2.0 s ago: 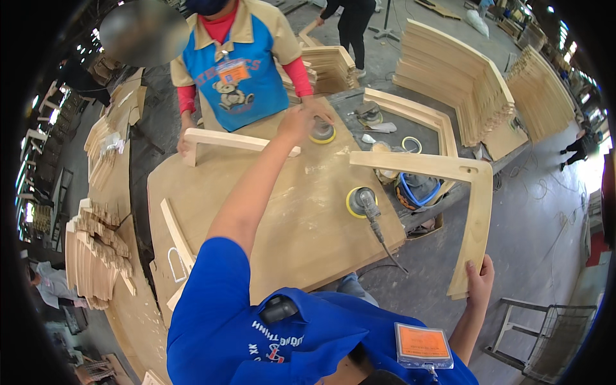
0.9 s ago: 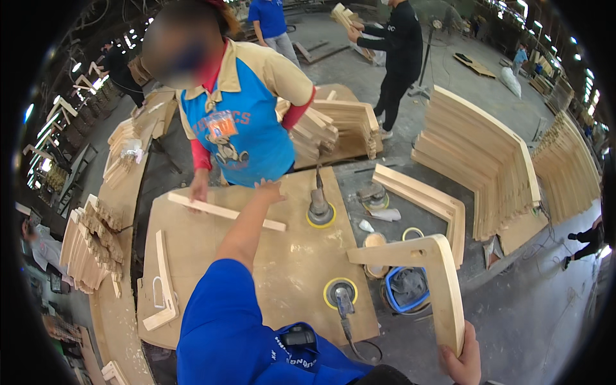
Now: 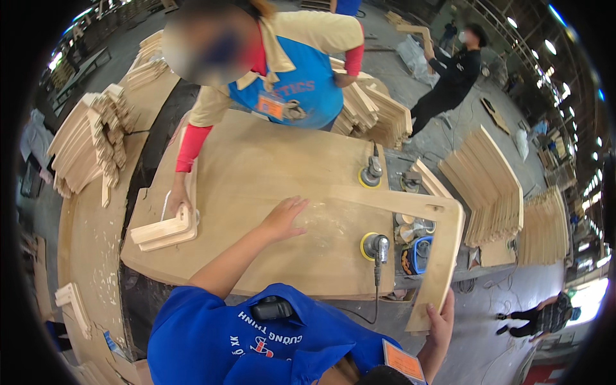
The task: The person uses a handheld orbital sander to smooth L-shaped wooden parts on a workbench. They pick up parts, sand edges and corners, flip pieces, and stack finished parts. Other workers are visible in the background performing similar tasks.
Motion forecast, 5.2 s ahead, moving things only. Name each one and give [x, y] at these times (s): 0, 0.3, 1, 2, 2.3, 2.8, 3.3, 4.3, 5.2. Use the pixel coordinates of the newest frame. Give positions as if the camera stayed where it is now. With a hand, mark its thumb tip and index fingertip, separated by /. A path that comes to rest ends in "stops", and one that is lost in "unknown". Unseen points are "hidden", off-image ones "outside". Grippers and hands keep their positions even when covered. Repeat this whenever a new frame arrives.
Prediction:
L-shaped wooden part: [448, 212] [343, 221] [307, 225] stops
left hand: [303, 230]/[306, 201] [264, 255]/[261, 228] [207, 369]/[208, 365] [216, 332]/[218, 326] [210, 324]/[219, 317] [212, 333]/[221, 323] [232, 344]/[230, 329] [236, 350]/[234, 343] [248, 295]/[269, 295]
right hand: [427, 305]/[437, 284] [365, 293]/[360, 277] [315, 272]/[316, 265] [250, 305]/[235, 301] [243, 299]/[230, 287] [239, 308]/[225, 298] [239, 313]/[219, 301] [276, 329]/[261, 302] [266, 349]/[254, 335]

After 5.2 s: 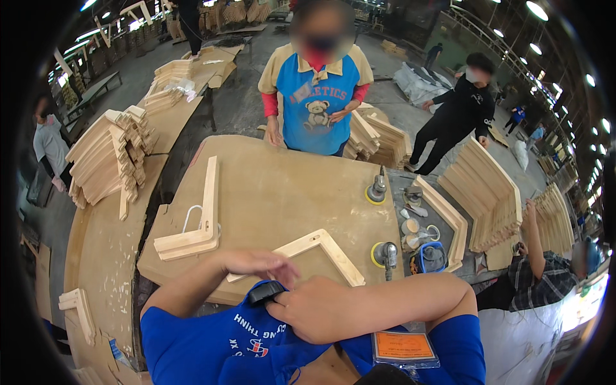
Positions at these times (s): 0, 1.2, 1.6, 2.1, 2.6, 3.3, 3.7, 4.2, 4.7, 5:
small green glass bottle: hidden hidden hidden hidden hidden hidden hidden [326, 266] [342, 239] [352, 251]
small green bottle cap: hidden hidden hidden hidden hidden hidden hidden [328, 262] [341, 255] [347, 252]
left hand: [281, 268]/[295, 278] [262, 275]/[316, 281] [247, 304]/[310, 274] [243, 294]/[298, 278] [232, 296]/[285, 287] [232, 294]/[280, 296] [232, 291]/[274, 297] [248, 313]/[282, 291] [350, 247]/[349, 242] [349, 244]/[351, 262]
right hand: [295, 321]/[283, 308] [291, 318]/[274, 305] [293, 320]/[280, 309] [273, 314]/[274, 310] [271, 314]/[271, 307] [272, 315]/[268, 312] [259, 309]/[257, 305] [329, 280]/[334, 266] [352, 233]/[363, 241] [353, 235]/[364, 245]

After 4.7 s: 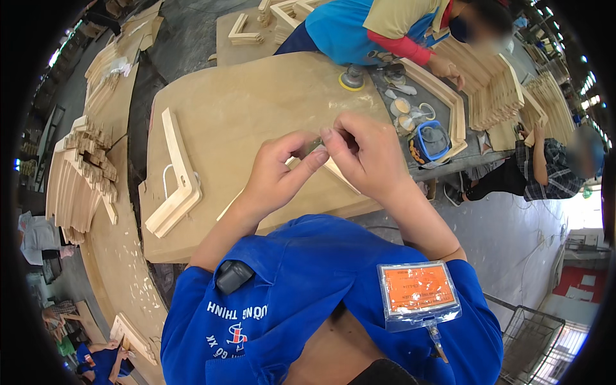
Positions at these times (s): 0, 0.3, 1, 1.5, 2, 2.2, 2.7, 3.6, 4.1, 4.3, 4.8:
small green glass bottle: [312, 147] [329, 161] [321, 158] [312, 210] [319, 271] [322, 304] outside [295, 137] [295, 151] [270, 156] [283, 181]
small green bottle cap: [307, 179] [317, 169] [336, 152] [379, 162] [379, 189] [373, 191] [355, 186] [329, 178] [325, 185] [359, 221] hidden
left hand: [326, 155]/[324, 148] [321, 152]/[333, 174] [315, 158]/[323, 174] [307, 219]/[320, 216] outside outside outside [304, 131]/[287, 134] [281, 139]/[298, 160] [251, 146]/[276, 168] [269, 168]/[285, 192]
right hand: [322, 137]/[341, 143] [323, 139]/[344, 148] [338, 165]/[333, 153] [371, 171]/[365, 157] [371, 196]/[367, 182] [371, 197]/[366, 184] [359, 192]/[349, 178] [329, 172]/[315, 130] [319, 187]/[313, 132] [352, 230]/[345, 171] outside

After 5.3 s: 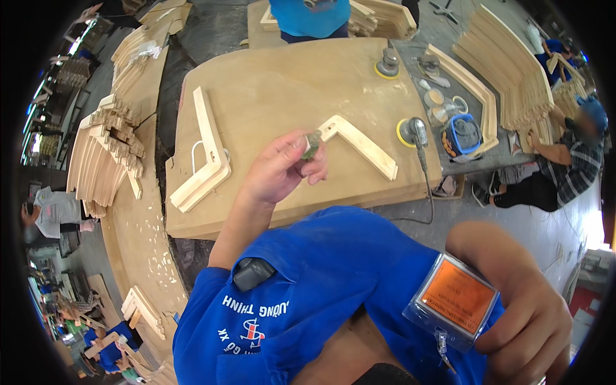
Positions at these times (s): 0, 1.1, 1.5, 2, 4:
small green glass bottle: [311, 145] [321, 140] [323, 134] [295, 128] [272, 142]
left hand: [297, 135]/[314, 159] [332, 142]/[318, 147] [318, 126]/[319, 142] [287, 118]/[299, 141] [270, 130]/[276, 150]

